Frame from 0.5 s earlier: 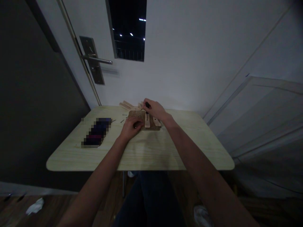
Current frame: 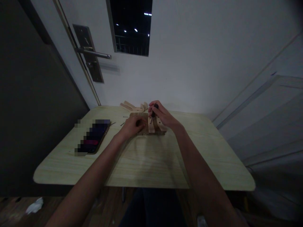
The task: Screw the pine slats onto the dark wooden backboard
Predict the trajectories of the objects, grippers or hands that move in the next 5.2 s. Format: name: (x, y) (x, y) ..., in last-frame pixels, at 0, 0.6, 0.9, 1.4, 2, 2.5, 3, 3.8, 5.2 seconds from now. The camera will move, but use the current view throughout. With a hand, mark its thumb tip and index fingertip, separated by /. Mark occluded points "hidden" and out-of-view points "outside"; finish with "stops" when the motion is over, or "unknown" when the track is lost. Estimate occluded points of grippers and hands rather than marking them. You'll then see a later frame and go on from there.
small black-handled screwdriver: (154, 111) (155, 110) (153, 111) (160, 123) (159, 133) (155, 118) (153, 109) stops
left hand: (144, 125)/(146, 122) (144, 117)/(145, 116) (145, 119)/(147, 118) (145, 120)/(147, 119) (156, 133)/(160, 130) (156, 122)/(154, 118) (144, 115)/(147, 111) (144, 120)/(146, 115) (144, 121)/(146, 115)
right hand: (152, 107)/(149, 106) (151, 113)/(151, 104) (150, 115)/(150, 111) (151, 118)/(149, 118) (150, 121)/(151, 123) (151, 121)/(149, 121) (150, 117)/(149, 111) (151, 114)/(150, 104) (155, 113)/(154, 101)

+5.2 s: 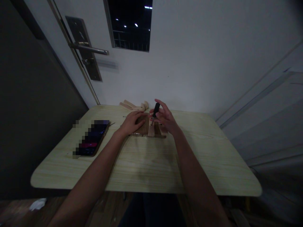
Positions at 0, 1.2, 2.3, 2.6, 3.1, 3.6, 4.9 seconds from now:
right hand: (156, 114)/(155, 101) (156, 113)/(154, 102) (151, 117)/(155, 101) (153, 115)/(154, 102) (154, 113)/(156, 103) (156, 111)/(156, 103) (154, 107)/(148, 107)

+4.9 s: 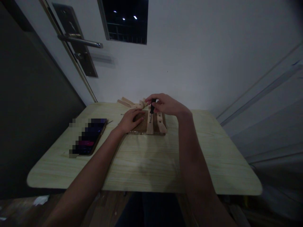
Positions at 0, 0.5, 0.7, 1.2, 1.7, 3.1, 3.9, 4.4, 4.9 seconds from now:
left hand: (143, 118)/(145, 113) (143, 118)/(145, 113) (143, 118)/(145, 113) (143, 118)/(145, 113) (143, 118)/(145, 113) (147, 126)/(146, 113) stops
right hand: (152, 104)/(146, 105) (150, 106)/(153, 105) (151, 106)/(146, 107) (148, 106)/(149, 104) (150, 105)/(148, 103) (154, 105)/(147, 103) (154, 104)/(147, 102) (152, 106)/(147, 104) (150, 106)/(150, 104)

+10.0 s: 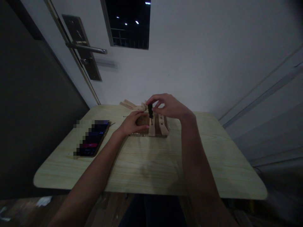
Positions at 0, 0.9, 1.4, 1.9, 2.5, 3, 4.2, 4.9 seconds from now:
right hand: (155, 109)/(147, 107) (155, 109)/(148, 107) (151, 109)/(155, 108) (155, 109)/(149, 105) (154, 108)/(151, 107) (154, 108)/(148, 106) (151, 109)/(153, 106) (152, 109)/(152, 109)

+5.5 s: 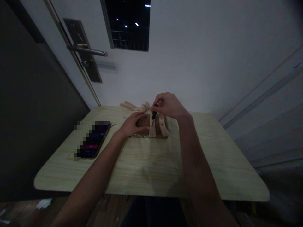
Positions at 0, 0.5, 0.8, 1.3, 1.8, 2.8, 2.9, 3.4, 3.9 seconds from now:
right hand: (150, 109)/(154, 107) (154, 110)/(149, 109) (151, 109)/(151, 105) (153, 110)/(147, 106) (151, 112)/(151, 107) (152, 110)/(153, 108) (151, 110)/(153, 108) (154, 109)/(151, 107) (151, 108)/(156, 108)

